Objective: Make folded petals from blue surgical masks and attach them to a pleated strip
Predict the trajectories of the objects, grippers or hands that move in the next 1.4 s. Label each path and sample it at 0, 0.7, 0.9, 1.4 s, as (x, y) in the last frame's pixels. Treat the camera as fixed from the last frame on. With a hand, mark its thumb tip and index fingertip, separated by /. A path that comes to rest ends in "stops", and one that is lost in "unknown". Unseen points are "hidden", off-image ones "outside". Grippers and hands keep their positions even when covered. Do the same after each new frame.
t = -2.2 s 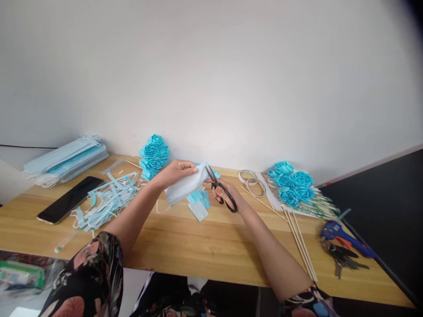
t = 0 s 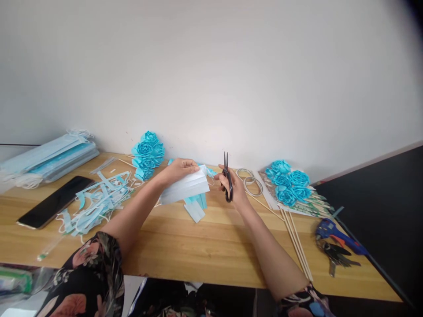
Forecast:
black-handled scissors: (227, 179) (217, 189) stops
right hand: (219, 176)/(218, 167) (209, 187)/(203, 185) (210, 186)/(208, 192) (210, 186)/(210, 193)

